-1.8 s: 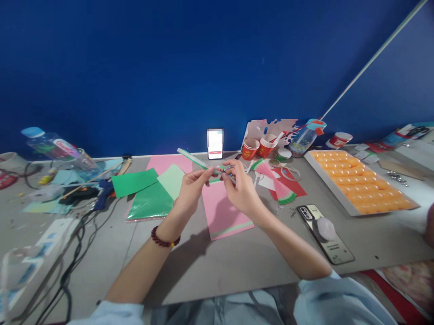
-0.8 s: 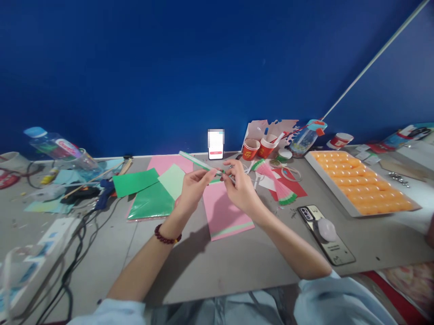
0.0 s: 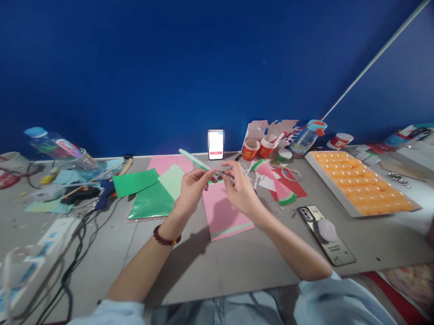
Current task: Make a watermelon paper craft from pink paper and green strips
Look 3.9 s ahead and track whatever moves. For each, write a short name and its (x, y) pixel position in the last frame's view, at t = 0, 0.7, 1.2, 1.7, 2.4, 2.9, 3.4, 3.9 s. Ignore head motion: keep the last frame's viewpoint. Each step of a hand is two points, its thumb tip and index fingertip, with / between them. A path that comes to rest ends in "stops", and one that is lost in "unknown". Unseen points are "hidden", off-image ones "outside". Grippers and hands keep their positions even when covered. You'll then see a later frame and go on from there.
green paper strip: (201, 162) (202, 166) (203, 165) (199, 163) (198, 163) (200, 162) (212, 161) (213, 164)
thin roll of double-sided tape: (222, 172) (222, 169) (222, 169) hidden hidden (223, 178) (225, 175) (220, 188)
left hand: (216, 171)/(215, 179) (216, 170)/(213, 177) (215, 168)/(212, 176) (210, 166)/(210, 169) (197, 160)/(199, 161) (192, 157)/(196, 164) (182, 159)/(183, 174) (218, 175)/(217, 178)
right hand: (227, 177)/(222, 166) (227, 178)/(222, 167) (228, 179)/(221, 168) (222, 175)/(218, 176) (223, 175)/(220, 177) (225, 173)/(223, 175) (229, 171)/(226, 173) (220, 178)/(218, 178)

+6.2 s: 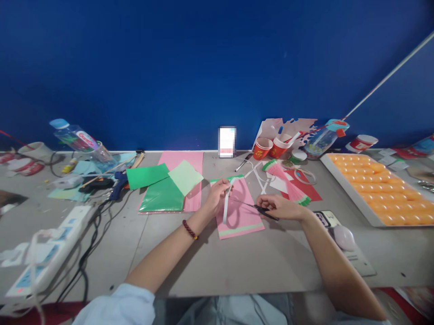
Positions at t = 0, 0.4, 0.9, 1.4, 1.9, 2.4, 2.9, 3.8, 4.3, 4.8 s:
thin roll of double-sided tape: (225, 210) (231, 211) (232, 215) stops

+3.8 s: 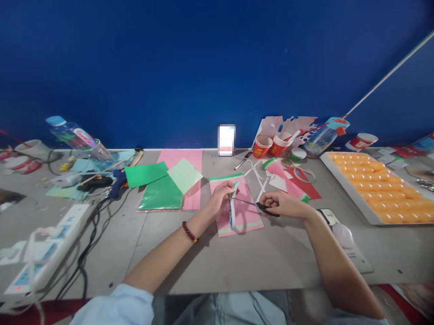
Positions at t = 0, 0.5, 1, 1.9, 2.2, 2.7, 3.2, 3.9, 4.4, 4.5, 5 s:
green paper strip: (235, 187) (236, 187) (235, 188) (234, 187) (231, 186) (230, 176) (224, 171) (246, 171) (234, 212) (241, 215) (239, 214)
black-handled scissors: (258, 205) (258, 205) (257, 206) (255, 201) (262, 191) (243, 187) (248, 182) (257, 171) (255, 176) (250, 184) (243, 192)
thin roll of double-sided tape: (232, 213) (232, 213) (232, 214) (230, 214) (231, 212) (236, 205) (241, 197) (258, 178) stops
left hand: (236, 190)/(233, 191) (236, 190)/(233, 192) (236, 190)/(233, 191) (236, 189)/(232, 190) (232, 186)/(230, 188) (232, 185)/(229, 186) (227, 177)/(224, 181) (230, 180)/(233, 179) (236, 186)/(235, 173) (238, 188)/(236, 172) (237, 187)/(231, 176)
right hand: (265, 212)/(263, 209) (266, 212)/(263, 209) (266, 213)/(262, 209) (258, 207)/(257, 202) (257, 199)/(258, 191) (236, 199)/(244, 190) (239, 190)/(248, 185) (251, 176)/(258, 172) (248, 183)/(251, 181) (243, 191)/(247, 185) (235, 205)/(243, 192)

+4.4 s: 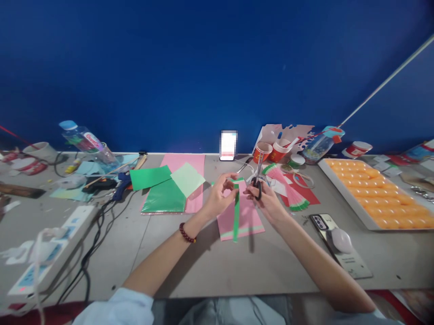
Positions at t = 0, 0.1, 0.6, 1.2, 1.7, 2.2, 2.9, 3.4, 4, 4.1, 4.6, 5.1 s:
green paper strip: (237, 215) (243, 218) (241, 217) (231, 193) (234, 188) (237, 187) (215, 198) hidden hidden hidden hidden hidden
black-handled scissors: (257, 181) (252, 188) (245, 196) (245, 194) (256, 189) (259, 190) (246, 196) (242, 201) stops
left hand: (238, 190)/(238, 177) (240, 192)/(239, 177) (239, 191)/(234, 180) (221, 176)/(214, 171) (218, 176)/(211, 171) (222, 177)/(213, 168) (227, 181)/(222, 169) (231, 191)/(230, 175) (231, 194)/(233, 178) stops
right hand: (250, 187)/(253, 185) (245, 194)/(249, 189) (238, 208)/(245, 196) (240, 204)/(245, 195) (247, 196)/(255, 191) (251, 195)/(260, 191) (241, 201)/(245, 198) (242, 210)/(242, 206) (243, 211)/(241, 209) stops

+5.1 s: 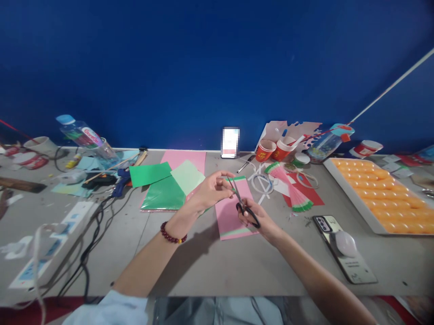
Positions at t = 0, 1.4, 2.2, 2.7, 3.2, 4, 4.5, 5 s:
green paper strip: hidden hidden hidden hidden hidden (223, 205) (209, 231) (229, 224)
black-handled scissors: (241, 203) (241, 202) (278, 216) (286, 226) stops
left hand: (233, 195)/(235, 178) (234, 193)/(235, 178) (236, 192)/(234, 187) (237, 191)/(236, 187) (231, 201)/(229, 194) (222, 204)/(218, 197) (223, 203)/(217, 197) (219, 203)/(215, 196)
right hand: (243, 212)/(241, 210) (242, 211)/(241, 211) (279, 221)/(286, 225) (288, 232)/(297, 234) (231, 217)/(232, 212) (270, 182)/(272, 194) (236, 207)/(233, 210) (231, 209)/(218, 221)

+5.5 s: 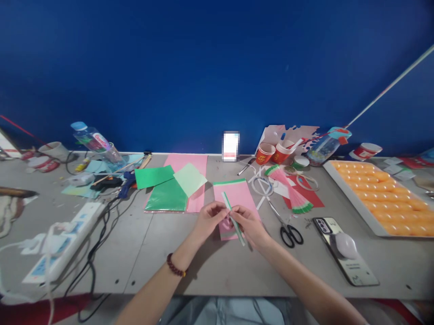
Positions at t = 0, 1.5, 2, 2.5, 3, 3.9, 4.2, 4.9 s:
green paper strip: (233, 218) (230, 222) (236, 230) (230, 235) (228, 234) (230, 221) stops
left hand: (228, 208)/(226, 211) (228, 209)/(223, 211) (230, 212)/(226, 214) (231, 214)/(227, 214) (229, 215)/(230, 217) (229, 215)/(233, 215) (228, 215)/(235, 214) (224, 212)/(230, 214)
right hand: (231, 211)/(231, 216) (234, 209)/(233, 205) (233, 209)/(233, 206) (235, 210)/(234, 214) (236, 210)/(234, 214) (237, 215)/(233, 218) (237, 216)/(234, 219) (239, 213)/(237, 216)

